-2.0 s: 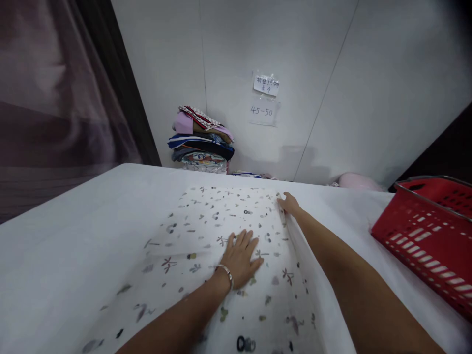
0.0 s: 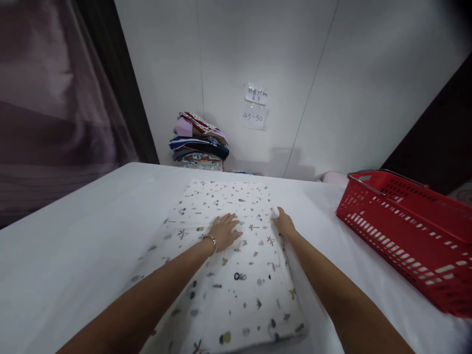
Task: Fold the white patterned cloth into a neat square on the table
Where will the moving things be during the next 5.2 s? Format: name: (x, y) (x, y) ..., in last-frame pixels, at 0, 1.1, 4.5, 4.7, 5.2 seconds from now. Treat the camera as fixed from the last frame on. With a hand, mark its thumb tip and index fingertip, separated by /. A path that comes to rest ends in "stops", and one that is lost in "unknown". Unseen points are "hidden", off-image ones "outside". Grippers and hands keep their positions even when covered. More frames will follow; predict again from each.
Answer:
white patterned cloth: (229, 236) (218, 248) (247, 198) (246, 226) (245, 253)
left hand: (241, 232)/(238, 221) (149, 261)/(144, 252) (155, 196)/(159, 191) (157, 252)/(163, 243) (124, 293)/(139, 281)
right hand: (275, 219)/(278, 208) (284, 288)/(287, 260) (339, 222)/(341, 212) (326, 269)/(328, 259) (342, 307)/(342, 290)

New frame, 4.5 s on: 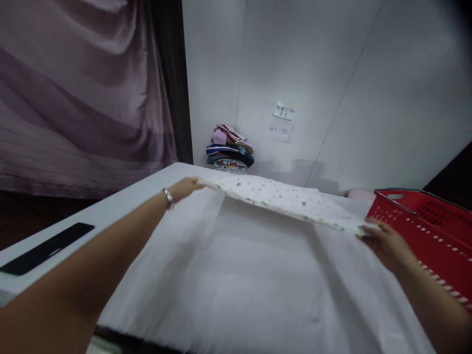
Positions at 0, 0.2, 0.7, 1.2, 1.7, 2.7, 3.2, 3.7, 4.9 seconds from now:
white patterned cloth: (277, 197) (272, 222) (271, 242) stops
left hand: (209, 186)/(210, 183) (202, 229)/(205, 225) (181, 254)/(188, 249) (174, 271)/(186, 257) (236, 276)/(237, 274) (235, 279)/(237, 278) (237, 277)/(237, 275) (238, 285)/(238, 279) (252, 284)/(251, 287)
right hand: (361, 229)/(364, 220) (346, 274)/(348, 266) (361, 309)/(362, 296) (353, 316)/(349, 304) (269, 287)/(263, 283) (266, 289)/(262, 284) (268, 285)/(264, 283) (266, 291)/(262, 286) (267, 282)/(263, 279)

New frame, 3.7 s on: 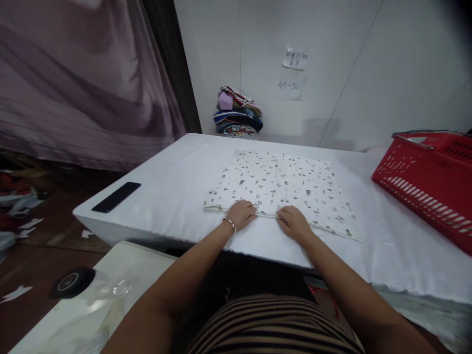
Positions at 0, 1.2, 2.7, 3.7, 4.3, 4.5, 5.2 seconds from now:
left hand: (256, 216)/(256, 213) (268, 215)/(267, 218) (233, 215)/(235, 217) (201, 209)/(208, 207) (208, 209)/(212, 205) (214, 209)/(217, 207) (215, 208)/(217, 211)
right hand: (279, 218)/(275, 216) (280, 212)/(277, 212) (278, 219)/(275, 217) (276, 221)/(274, 219) (256, 216)/(253, 216) (247, 213)/(247, 216) (245, 215)/(245, 216)

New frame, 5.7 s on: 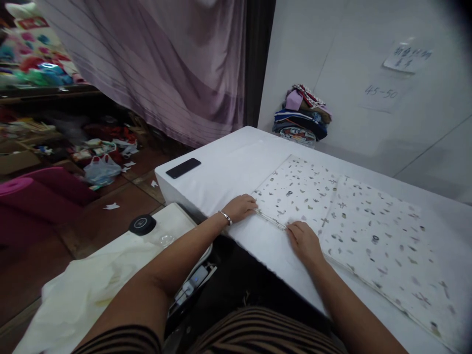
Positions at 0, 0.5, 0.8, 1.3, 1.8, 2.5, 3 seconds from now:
left hand: (256, 211)/(259, 211) (251, 203)/(254, 204) (251, 200)/(256, 199) (249, 206)/(254, 202) (248, 205)/(245, 206) (241, 209)/(243, 203) (244, 204)/(244, 201)

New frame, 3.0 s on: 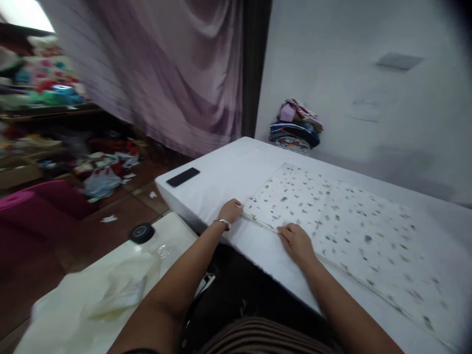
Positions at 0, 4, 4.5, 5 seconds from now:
white patterned cloth: (336, 216) (316, 206) stops
right hand: (280, 232)/(276, 230) (445, 275)/(466, 290) (426, 307)/(450, 326) (434, 310)/(452, 321)

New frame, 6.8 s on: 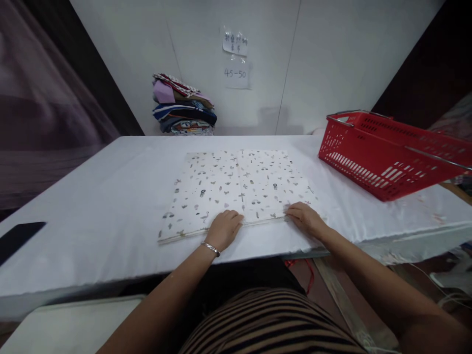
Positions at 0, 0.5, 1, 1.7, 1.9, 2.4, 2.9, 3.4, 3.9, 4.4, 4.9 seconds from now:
left hand: (241, 223)/(243, 221) (243, 215)/(243, 218) (244, 220)/(247, 218) (253, 227)/(257, 218) (256, 231)/(260, 217) (256, 232)/(255, 211) (255, 236)/(255, 212) (230, 189)/(226, 180) unknown
right hand: (289, 214)/(283, 215) (289, 219)/(282, 213) (289, 218)/(283, 217) (285, 212)/(278, 207) (283, 207)/(281, 196) (283, 189)/(285, 180) (271, 182)/(274, 174) (272, 172)/(276, 167) (268, 161)/(273, 156) (257, 156)/(261, 152) (233, 157)/(235, 152)

